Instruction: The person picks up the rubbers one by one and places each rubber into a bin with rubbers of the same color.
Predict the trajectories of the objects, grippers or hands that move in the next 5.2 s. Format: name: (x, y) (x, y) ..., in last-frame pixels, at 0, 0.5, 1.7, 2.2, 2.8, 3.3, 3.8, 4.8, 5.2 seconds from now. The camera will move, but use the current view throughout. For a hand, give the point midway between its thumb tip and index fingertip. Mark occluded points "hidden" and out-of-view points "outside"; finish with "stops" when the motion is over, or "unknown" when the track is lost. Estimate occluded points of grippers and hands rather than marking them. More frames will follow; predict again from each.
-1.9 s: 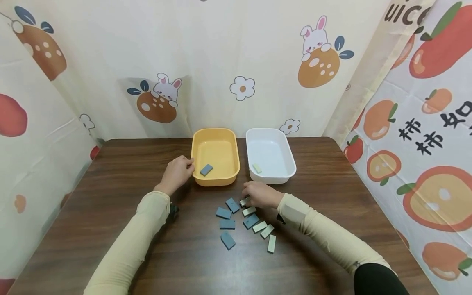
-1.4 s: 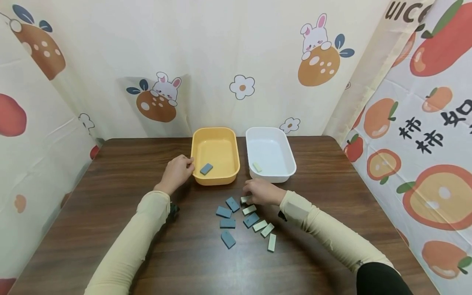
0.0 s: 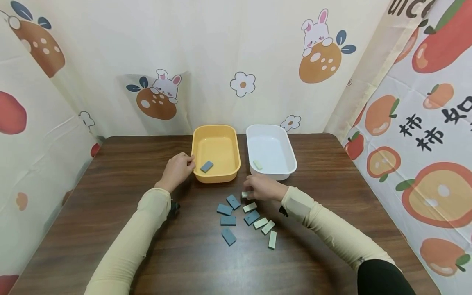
pale green rubber: (246, 195) (246, 193) (250, 174) (253, 169) (258, 165) (263, 162) (266, 161) (264, 165) (264, 166)
right hand: (246, 198) (246, 195) (250, 177) (253, 171) (257, 165) (263, 162) (266, 162) (265, 166) (265, 165)

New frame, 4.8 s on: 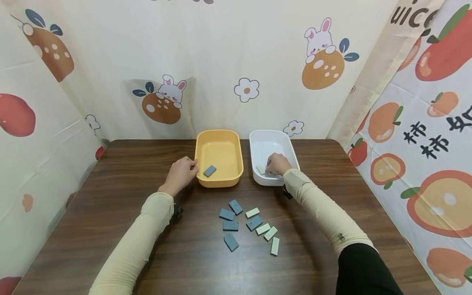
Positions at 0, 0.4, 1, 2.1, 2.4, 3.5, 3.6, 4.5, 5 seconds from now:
right hand: (268, 170) (268, 170) (267, 165) (278, 154) (285, 155) (300, 164) (300, 166) (299, 171) (299, 172)

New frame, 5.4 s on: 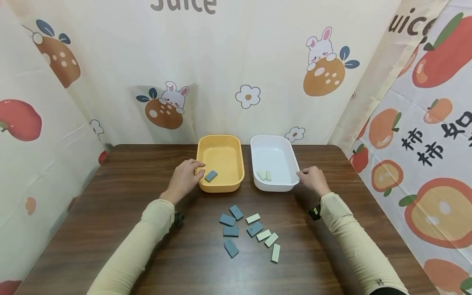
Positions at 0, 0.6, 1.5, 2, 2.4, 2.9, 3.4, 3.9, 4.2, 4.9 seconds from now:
left hand: (204, 169) (213, 173) (229, 185) (237, 192) (241, 200) (242, 213) (239, 217) (239, 214) (240, 213) (240, 210)

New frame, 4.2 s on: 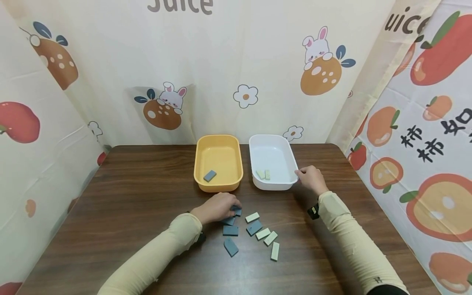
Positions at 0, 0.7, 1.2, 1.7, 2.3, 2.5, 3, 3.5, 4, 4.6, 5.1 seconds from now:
blue-grey rubber: (236, 211) (236, 208) (237, 199) (232, 187) (225, 177) (223, 175) (220, 175) (220, 176) hidden hidden hidden
left hand: (238, 213) (238, 210) (240, 202) (236, 189) (227, 179) (225, 177) (220, 176) (220, 179) (217, 174) (214, 172) (216, 168)

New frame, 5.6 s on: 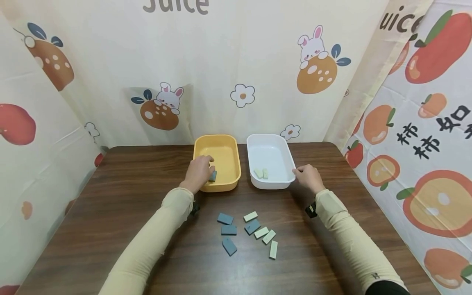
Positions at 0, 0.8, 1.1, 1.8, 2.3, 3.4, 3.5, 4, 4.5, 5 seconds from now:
left hand: (212, 164) (203, 164) (200, 165) (194, 167) stops
right hand: (296, 175) (296, 175) (296, 175) (296, 175) (295, 174) (296, 166) (294, 166) (278, 174) (265, 186) (256, 195)

